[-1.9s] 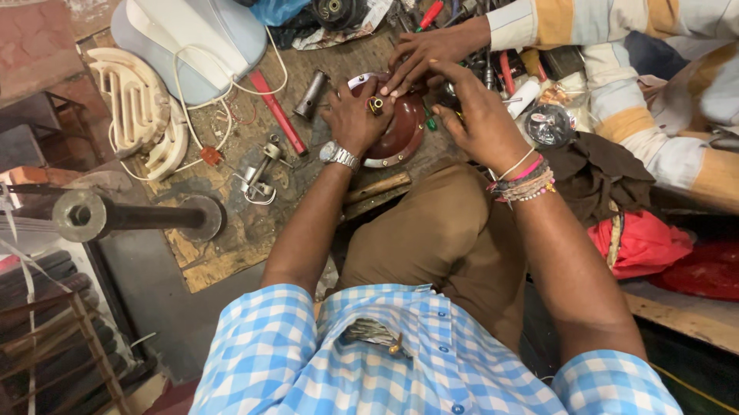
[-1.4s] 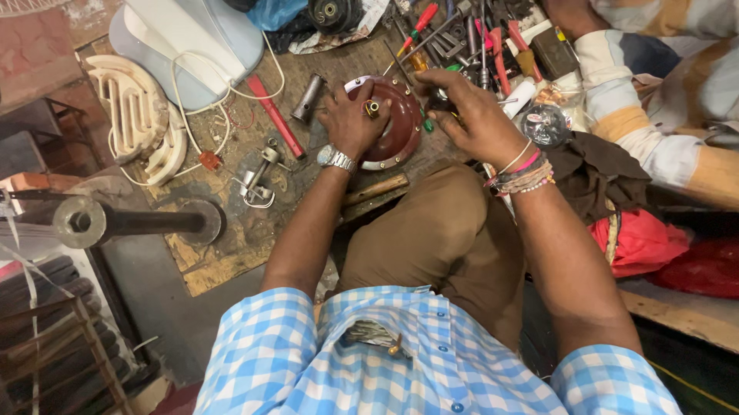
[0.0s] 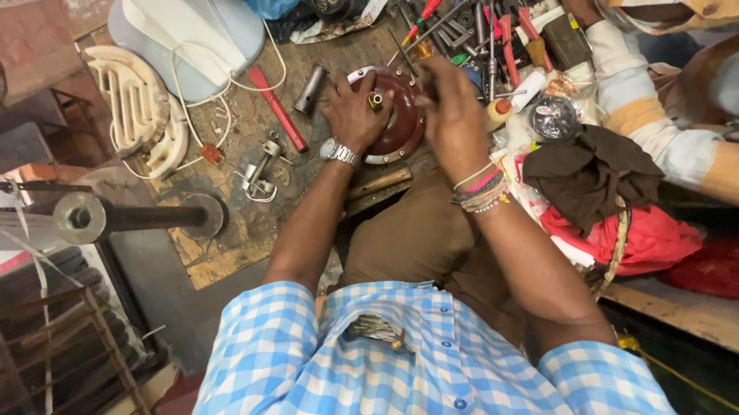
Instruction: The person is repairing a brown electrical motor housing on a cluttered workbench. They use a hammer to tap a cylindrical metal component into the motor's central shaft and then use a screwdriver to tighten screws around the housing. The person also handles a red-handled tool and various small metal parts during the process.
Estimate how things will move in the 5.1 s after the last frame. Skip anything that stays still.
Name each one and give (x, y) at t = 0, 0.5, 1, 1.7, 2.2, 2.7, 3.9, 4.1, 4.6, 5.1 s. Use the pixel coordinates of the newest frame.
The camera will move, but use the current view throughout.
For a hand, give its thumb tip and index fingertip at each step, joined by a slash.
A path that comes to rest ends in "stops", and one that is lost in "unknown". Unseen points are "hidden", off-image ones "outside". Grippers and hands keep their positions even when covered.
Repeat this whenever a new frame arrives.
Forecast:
black-handled screwdriver: (430, 88) (442, 87) (453, 75) (463, 82) (470, 87) (457, 85) (449, 82) (443, 77) (442, 69) (437, 66)
left hand: (390, 97)/(373, 72) (394, 97)/(372, 72) (393, 98)/(373, 72) (389, 104)/(349, 78) (394, 114)/(364, 74) (392, 111)/(370, 80) stops
right hand: (422, 97)/(425, 59) (433, 98)/(438, 59) (442, 86)/(446, 39) (455, 83)/(479, 41) (461, 94)/(489, 52) (447, 89)/(469, 48) (436, 91)/(445, 48) (432, 93)/(434, 45) (429, 84)/(438, 30) (434, 80)/(434, 38)

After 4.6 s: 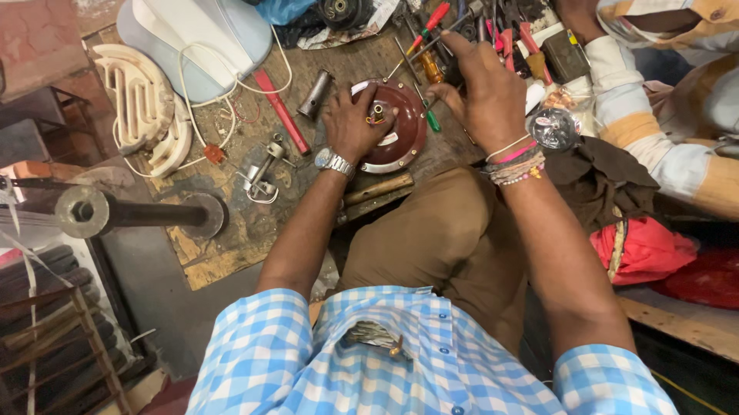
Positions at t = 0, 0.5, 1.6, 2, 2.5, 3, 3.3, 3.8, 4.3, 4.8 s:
black-handled screwdriver: (448, 76) (444, 73) (450, 84) (443, 79) (448, 74) (450, 80) (462, 84) (466, 97) (457, 96) (459, 93)
left hand: (395, 115)/(374, 83) (394, 114)/(374, 82) (392, 113)/(373, 82) (393, 115)/(372, 84) (394, 115)/(373, 83) (393, 116)/(372, 83) (394, 120)/(344, 93) (394, 116)/(385, 83) (390, 113)/(366, 85) (394, 113)/(369, 85)
right hand: (434, 90)/(445, 38) (439, 87)/(442, 45) (439, 84)/(451, 40) (433, 87)/(430, 42) (444, 87)/(428, 42) (457, 86)/(456, 41) (455, 91)/(469, 48) (454, 105)/(474, 63) (451, 103)/(467, 60) (438, 97)/(471, 51)

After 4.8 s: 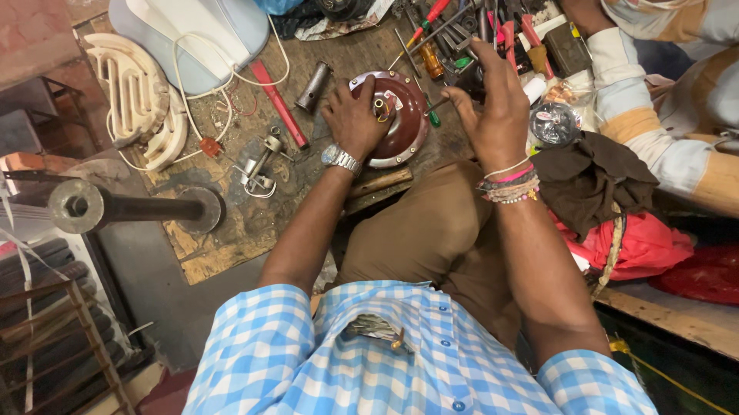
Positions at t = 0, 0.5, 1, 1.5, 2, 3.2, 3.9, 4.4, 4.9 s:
right hand: (443, 88)/(478, 41) (441, 79)/(484, 30) (441, 77)/(493, 40) (439, 79)/(487, 42) (442, 77)/(491, 38) (446, 97)/(448, 48) (458, 86)/(466, 46) (462, 61)/(454, 47) (448, 48)/(435, 55)

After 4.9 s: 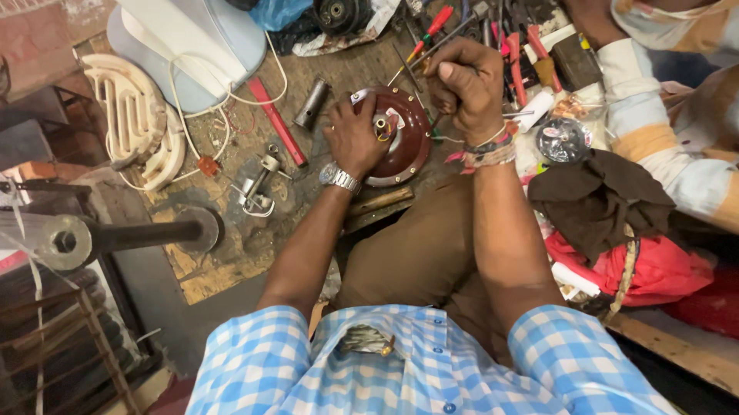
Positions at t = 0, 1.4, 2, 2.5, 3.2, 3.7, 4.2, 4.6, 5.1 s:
black-handled screwdriver: (447, 106) (465, 125) (461, 123) (451, 116) (450, 117) (444, 119) (450, 110) (448, 115) (448, 131)
left hand: (396, 122)/(373, 93) (400, 132)/(375, 94) (402, 131)/(375, 94) (401, 131)/(375, 94) (402, 129)/(376, 93) (401, 121)/(368, 96) (397, 116)/(366, 94) (396, 117)/(371, 92) (404, 142)/(399, 97)
right hand: (444, 70)/(432, 76) (484, 96)/(475, 88) (484, 82)/(472, 86) (462, 76)/(451, 80) (458, 72)/(448, 85) (448, 107)/(434, 109) (447, 103)/(450, 106) (460, 62)/(463, 79) (464, 89)/(464, 103)

